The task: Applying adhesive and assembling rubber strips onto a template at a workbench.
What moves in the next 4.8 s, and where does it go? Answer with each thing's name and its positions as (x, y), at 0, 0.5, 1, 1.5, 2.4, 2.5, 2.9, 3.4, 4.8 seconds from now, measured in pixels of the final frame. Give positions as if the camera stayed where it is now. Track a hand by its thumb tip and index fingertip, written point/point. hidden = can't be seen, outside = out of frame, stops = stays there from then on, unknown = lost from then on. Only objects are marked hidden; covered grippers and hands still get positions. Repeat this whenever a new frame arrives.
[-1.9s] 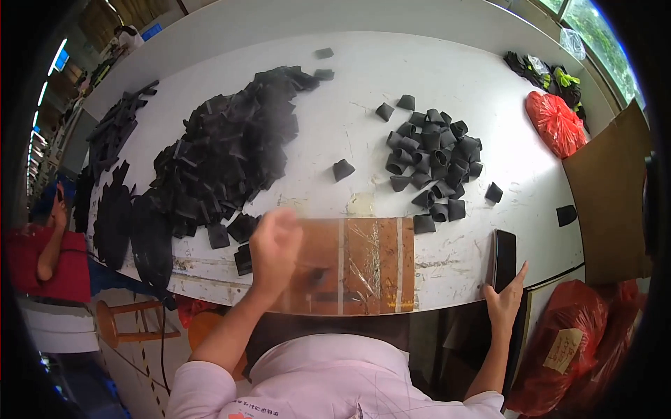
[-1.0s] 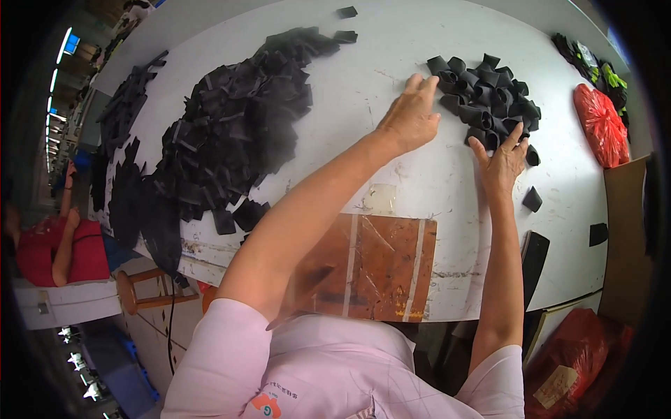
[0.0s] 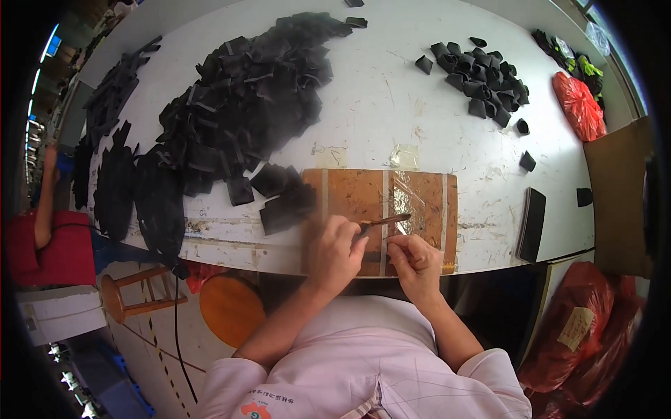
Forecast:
small black sleeve piece: (361, 229) (377, 259) (392, 217) (391, 224) (387, 209) (401, 219) (398, 214) (387, 218) (404, 229)
left hand: (362, 242)/(356, 226) (367, 251)/(370, 247) (361, 190)/(368, 198) (368, 201)/(381, 180) (367, 196)/(366, 155) (386, 200)/(388, 169) (366, 200)/(365, 191) (359, 215)/(359, 206) (397, 244)/(393, 245)
right hand: (394, 248)/(394, 245) (385, 263)/(385, 247) (424, 198)/(416, 215) (415, 193)/(407, 213) (412, 182)/(399, 193) (423, 199)/(411, 186) (379, 241)/(404, 201) (409, 211)/(417, 214) (415, 253)/(417, 251)

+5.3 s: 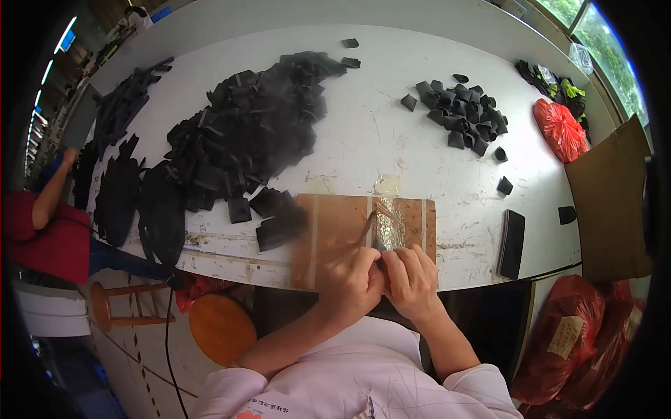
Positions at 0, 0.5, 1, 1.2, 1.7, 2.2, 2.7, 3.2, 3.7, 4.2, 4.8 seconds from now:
small black sleeve piece: (380, 262) (442, 146) stops
small black sleeve piece: hidden hidden hidden hidden (337, 288) (353, 283) (348, 283) (350, 259) (356, 271) (368, 223) (372, 224)
left hand: (369, 261)/(374, 258) (262, 209)/(256, 200) (255, 205)/(253, 201) (262, 222)/(264, 217) (319, 278)/(319, 275) (330, 274)/(337, 268) (335, 278)/(336, 274) (338, 274)/(335, 275) (349, 268)/(344, 251) (342, 217)/(363, 193) (367, 217)/(367, 207)
right hand: (391, 263)/(392, 255) (418, 224)/(418, 227) (333, 274)/(334, 273) (323, 261)/(321, 268) (337, 265)/(332, 267) (357, 267)/(354, 264) (353, 268)/(352, 263) (346, 275)/(350, 269) (372, 265)/(365, 270) (380, 192)/(375, 219) (356, 246)/(378, 210)

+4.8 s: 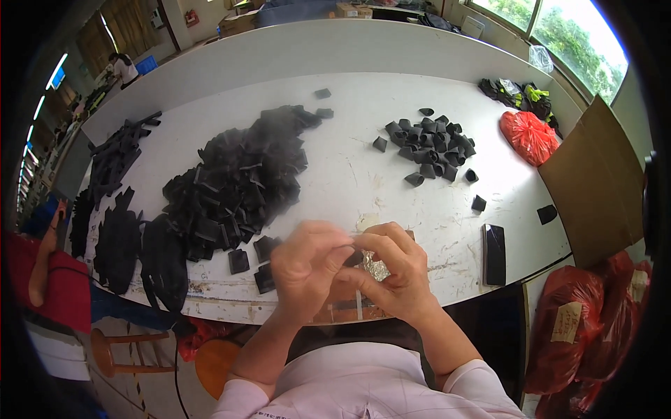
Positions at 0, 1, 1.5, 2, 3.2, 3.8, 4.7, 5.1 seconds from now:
small black sleeve piece: (354, 257) (344, 260) (346, 260) (343, 265) (405, 234) (430, 193) stops
small black sleeve piece: (238, 262) (238, 262) (238, 262) (238, 262) (238, 262) (270, 274) (335, 293) (331, 286)
left hand: (347, 250)/(346, 242) (319, 256)/(320, 258) (321, 256)/(320, 259) (321, 261)/(322, 263) (354, 258)/(345, 253) (266, 275)/(264, 269) (327, 304)/(325, 304) (321, 295)/(319, 293)
right hand: (342, 275)/(355, 243) (362, 257)/(366, 244) (365, 259)/(365, 251) (356, 264)/(352, 253) (386, 244)/(382, 241) (346, 291)/(337, 303) (340, 297)/(350, 282) (342, 295)/(342, 289)

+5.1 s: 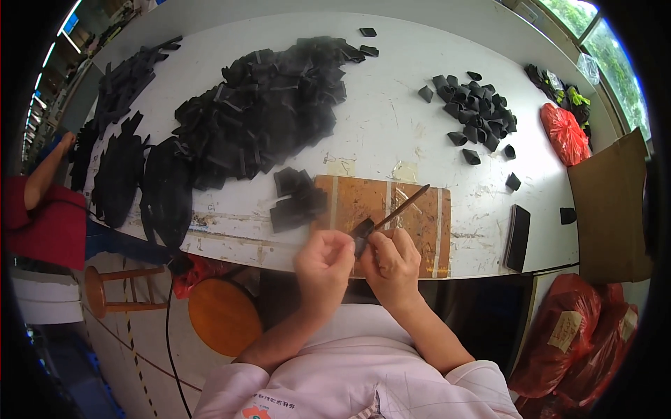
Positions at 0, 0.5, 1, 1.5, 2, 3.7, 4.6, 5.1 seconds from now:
small black sleeve piece: (362, 235) (390, 245) (390, 209) (396, 209) (384, 209) (459, 124) stops
small black sleeve piece: (286, 182) (286, 182) (286, 182) (286, 182) (286, 182) (354, 240) (386, 242) (399, 203)
left hand: (349, 244)/(348, 241) (382, 235)/(382, 230) (374, 193)/(390, 176) (403, 194)/(408, 189) (370, 197)/(373, 194) (344, 243)/(344, 239) (366, 236)/(365, 227) (382, 190)/(390, 184)
right hand: (371, 246)/(374, 240) (412, 238)/(403, 253) (417, 179)/(411, 209) (389, 223)/(414, 179) (398, 211)/(408, 195) (359, 232)/(359, 231) (397, 232)/(393, 242) (416, 180)/(411, 208)

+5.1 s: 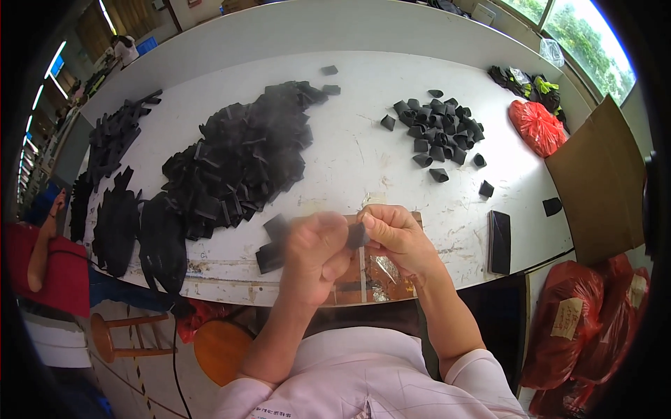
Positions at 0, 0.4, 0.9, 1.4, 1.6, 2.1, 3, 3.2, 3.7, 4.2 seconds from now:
small black sleeve piece: (355, 235) (355, 229) (339, 225) (351, 231) (356, 231) (411, 217) (372, 263) (373, 260) (428, 164) (428, 164)
small black sleeve piece: (276, 227) (276, 227) (276, 227) (276, 227) (276, 227) (276, 227) (276, 227) (276, 227) (273, 218) (328, 261)
left hand: (339, 226)/(346, 219) (340, 218)/(343, 205) (316, 220)/(315, 218) (345, 228)/(345, 218) (348, 223)/(352, 218) (357, 263)/(342, 234) (364, 266)/(361, 263) (356, 267)/(352, 261) (270, 219)/(265, 215) (312, 258)/(312, 256)
right hand: (366, 213)/(368, 238) (360, 209)/(360, 232) (350, 244)/(359, 223) (369, 237)/(370, 229) (366, 243)/(365, 227) (422, 230)/(406, 240) (378, 272)/(381, 259) (390, 266)/(384, 258) (378, 260)/(378, 257) (338, 273)/(342, 264)

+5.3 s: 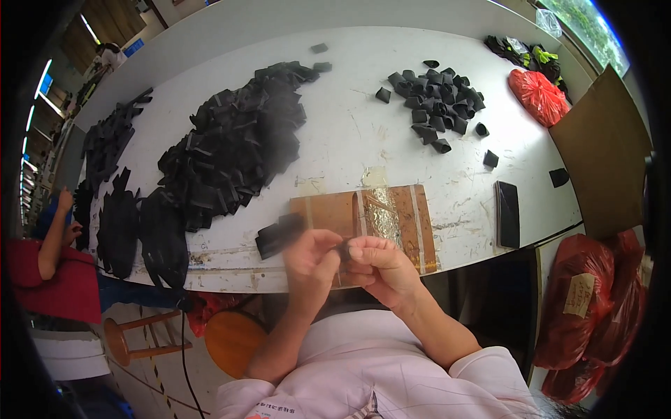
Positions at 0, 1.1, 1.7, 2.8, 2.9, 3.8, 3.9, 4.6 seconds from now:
small black sleeve piece: (345, 251) (360, 208) (346, 212) (417, 155) stops
small black sleeve piece: (269, 242) (269, 242) (269, 242) (269, 239) (273, 239) (296, 237) (296, 238) (317, 253)
left hand: (337, 252)/(337, 241) (350, 204)/(353, 198) (325, 210)/(327, 204) (264, 247)/(268, 237) (264, 248)/(271, 237) (288, 240)/(290, 241) (289, 241)/(292, 241) (308, 258)/(306, 239)
right hand: (357, 247)/(355, 250) (350, 226)/(364, 193) (368, 223)/(364, 205) (331, 260)/(335, 272) (309, 254)/(314, 268) (305, 226)/(300, 230) (305, 228)/(303, 229) (332, 244)/(331, 242)

